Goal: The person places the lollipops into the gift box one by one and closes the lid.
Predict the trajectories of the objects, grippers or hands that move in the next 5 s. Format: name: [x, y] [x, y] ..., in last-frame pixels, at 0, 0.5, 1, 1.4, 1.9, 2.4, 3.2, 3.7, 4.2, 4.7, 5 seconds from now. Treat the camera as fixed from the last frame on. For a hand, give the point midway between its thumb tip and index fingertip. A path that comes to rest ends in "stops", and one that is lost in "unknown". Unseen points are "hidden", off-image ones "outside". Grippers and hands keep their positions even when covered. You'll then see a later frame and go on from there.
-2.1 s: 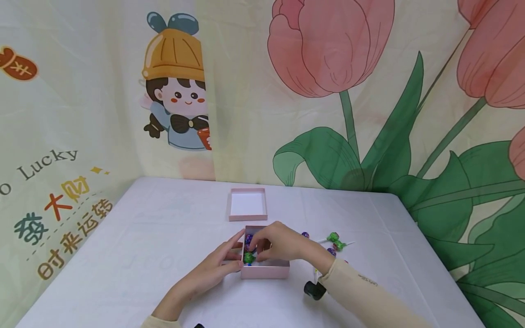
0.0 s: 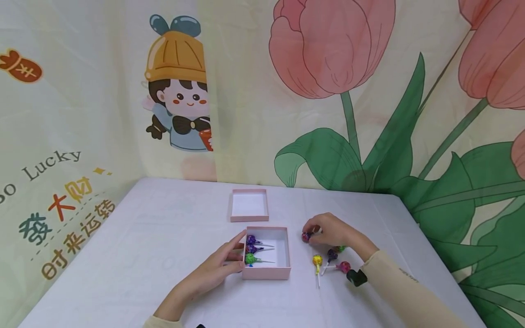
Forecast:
purple and pink lollipop: [306, 237] [304, 237] [304, 234] [294, 221] [274, 219] [260, 228] [257, 242] stops
right hand: [291, 235] [289, 236] [288, 233] [280, 222] [260, 221] [247, 229] [245, 241] [243, 241] [244, 242] [244, 242] [251, 236]

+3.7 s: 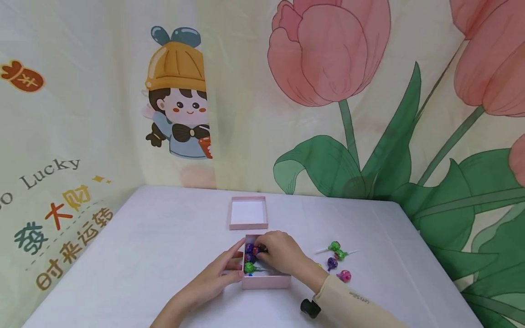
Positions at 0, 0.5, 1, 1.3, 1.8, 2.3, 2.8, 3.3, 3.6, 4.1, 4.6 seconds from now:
green and red lollipop: [335, 246] [335, 246] [335, 246] [335, 246] [335, 246] [335, 246] [335, 245] [333, 244] [330, 241] [327, 241] [319, 241]
right hand: [243, 248] [243, 250] [243, 250] [250, 243] [294, 227] [315, 237] [317, 243] [316, 243] [313, 240] [310, 240] [303, 240]

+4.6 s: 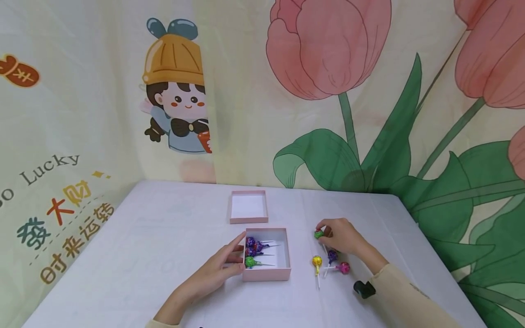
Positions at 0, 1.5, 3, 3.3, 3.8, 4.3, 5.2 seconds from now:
green and red lollipop: [318, 234] [279, 230] [259, 252] stops
right hand: [302, 234] [265, 230] [246, 251] stops

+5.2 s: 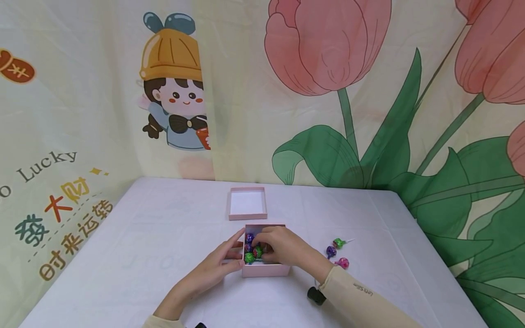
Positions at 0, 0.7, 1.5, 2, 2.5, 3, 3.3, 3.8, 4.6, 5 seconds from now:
green and red lollipop: [338, 243] [338, 243] [338, 243] [338, 243] [338, 242] [338, 244] [338, 244] [336, 240] [309, 236] [288, 238]
right hand: [244, 250] [246, 246] [302, 231] [318, 237] [322, 241] [322, 244] [322, 244] [319, 242] [293, 238] [273, 238]

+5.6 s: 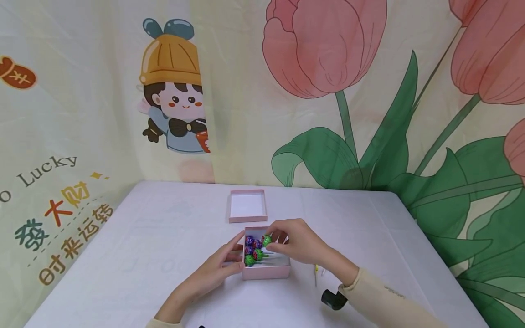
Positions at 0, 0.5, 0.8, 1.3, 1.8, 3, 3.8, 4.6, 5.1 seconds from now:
green and red lollipop: [267, 241] [261, 249] [262, 251] [262, 255] [260, 259] [257, 262] stops
right hand: [253, 241] [247, 250] [247, 252] [247, 255] [246, 259] [247, 260] [275, 237] [302, 244] [312, 247]

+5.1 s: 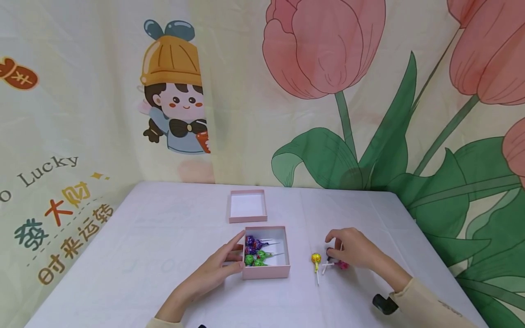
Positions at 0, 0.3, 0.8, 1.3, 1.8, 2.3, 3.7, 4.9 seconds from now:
dark purple lollipop: [331, 251] [330, 252] [327, 250] [316, 243] [295, 231] [273, 228] [262, 244] [262, 245]
right hand: [311, 247] [312, 250] [308, 251] [298, 243] [278, 232] [258, 228] [246, 244] [247, 244]

